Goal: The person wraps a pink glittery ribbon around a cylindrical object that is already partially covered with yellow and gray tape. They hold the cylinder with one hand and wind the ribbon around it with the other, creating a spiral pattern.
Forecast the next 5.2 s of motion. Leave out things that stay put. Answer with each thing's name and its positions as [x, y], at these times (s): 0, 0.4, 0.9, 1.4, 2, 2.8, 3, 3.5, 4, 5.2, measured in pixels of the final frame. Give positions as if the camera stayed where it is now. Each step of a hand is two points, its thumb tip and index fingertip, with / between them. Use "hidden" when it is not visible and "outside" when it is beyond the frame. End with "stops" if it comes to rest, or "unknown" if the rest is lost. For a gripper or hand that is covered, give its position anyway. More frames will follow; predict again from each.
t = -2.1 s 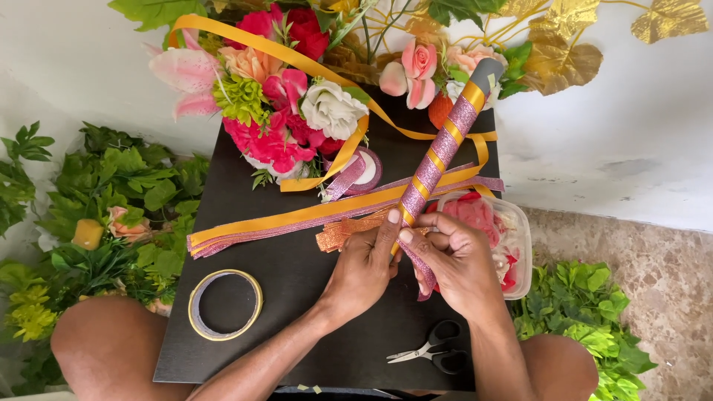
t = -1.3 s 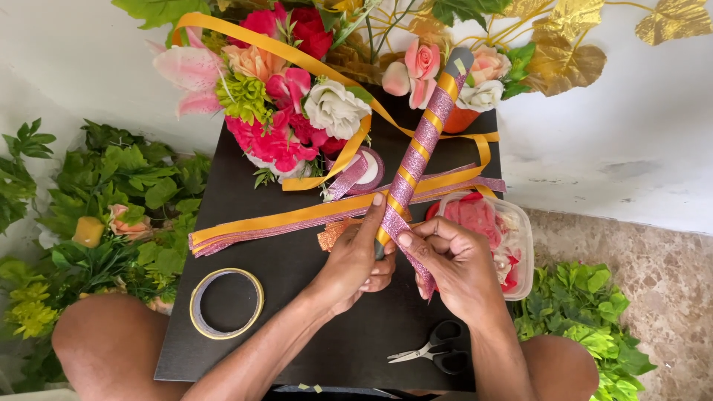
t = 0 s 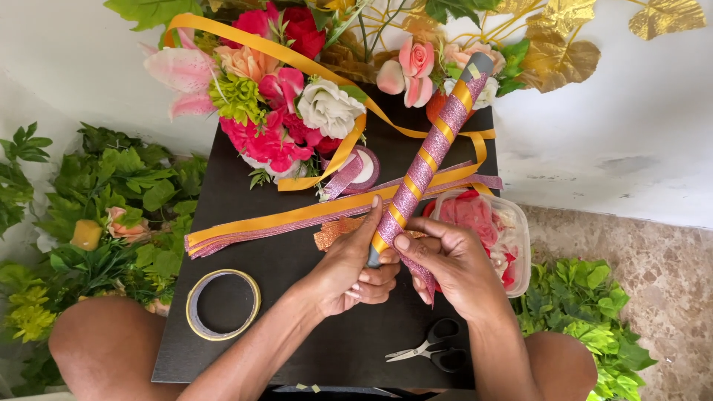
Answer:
gray tube with spiral ribbon wrapping: [429, 158] [431, 162] [408, 175] [364, 148] [289, 146] [315, 161] [315, 167] [319, 195] [321, 207] [326, 212]
pink glitter ribbon strip: [417, 265] [423, 272] [422, 280] [418, 238] [387, 213] [416, 217] [421, 217] [436, 213] stops
left hand: [377, 194]/[387, 256] [388, 201]/[403, 271] [401, 254]/[397, 242] [398, 223]/[395, 219] [365, 214]/[360, 207] [391, 227]/[381, 225] [396, 226]/[386, 218] [389, 221]/[394, 218] [386, 204]/[395, 210] [395, 211]/[396, 210]
right hand: [396, 240]/[389, 229] [400, 250]/[393, 238] [401, 261]/[398, 256] [476, 223]/[425, 227] [409, 233]/[376, 249] [408, 227]/[407, 242] [407, 230]/[406, 234] [415, 222]/[418, 216] [412, 225]/[418, 219] [402, 216]/[406, 213]

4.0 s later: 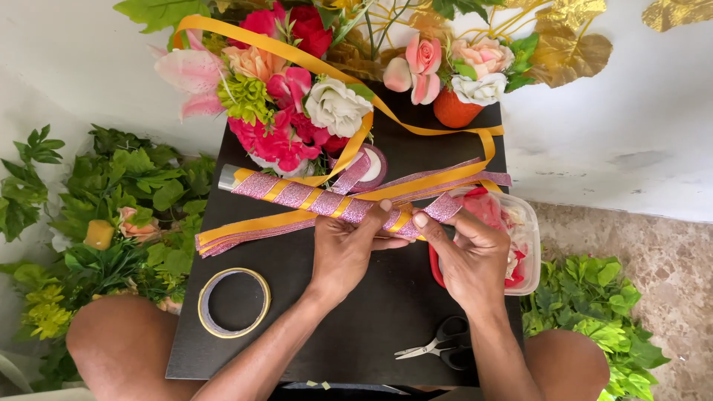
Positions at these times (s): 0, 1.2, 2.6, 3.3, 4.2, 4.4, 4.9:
gray tube with spiral ribbon wrapping: [329, 205] [334, 210] [336, 208] [332, 216] [336, 217] [343, 215] [335, 214]
pink glitter ribbon strip: [441, 208] [441, 207] [447, 211] [445, 213] [449, 214] [456, 212] [448, 216]
left hand: [394, 201]/[403, 207] [403, 208]/[404, 207] [407, 212]/[403, 208] [409, 225]/[410, 212] [415, 231]/[408, 206] [413, 215]/[404, 204] [415, 224]/[409, 215]

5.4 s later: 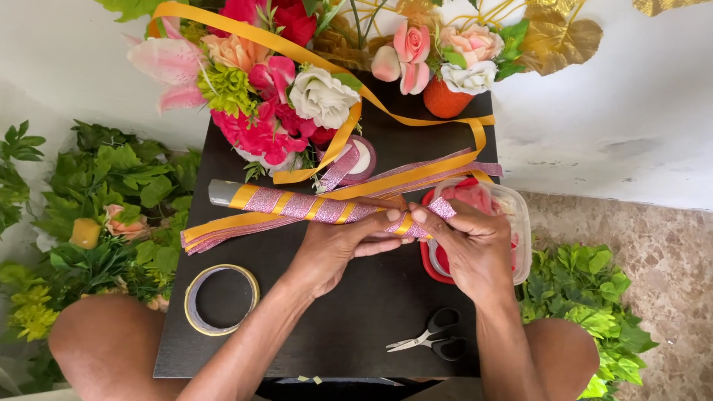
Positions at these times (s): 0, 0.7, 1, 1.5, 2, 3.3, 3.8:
gray tube with spiral ribbon wrapping: [323, 209] [322, 214] [320, 216] [310, 216] stops
pink glitter ribbon strip: [439, 209] [435, 209] [433, 215] [427, 219] [424, 229] [422, 218] [419, 224]
left hand: [405, 218]/[400, 206] [410, 223]/[406, 212] [417, 237]/[410, 211] [419, 237]/[408, 205] [416, 249]/[408, 216] [413, 222]/[407, 202] [412, 230]/[408, 204]
right hand: [415, 215]/[414, 215] [419, 219]/[418, 220] [412, 221]/[413, 224] [425, 226]/[423, 215] [426, 218]/[423, 221] [415, 214]/[419, 204] [415, 214]/[417, 206]

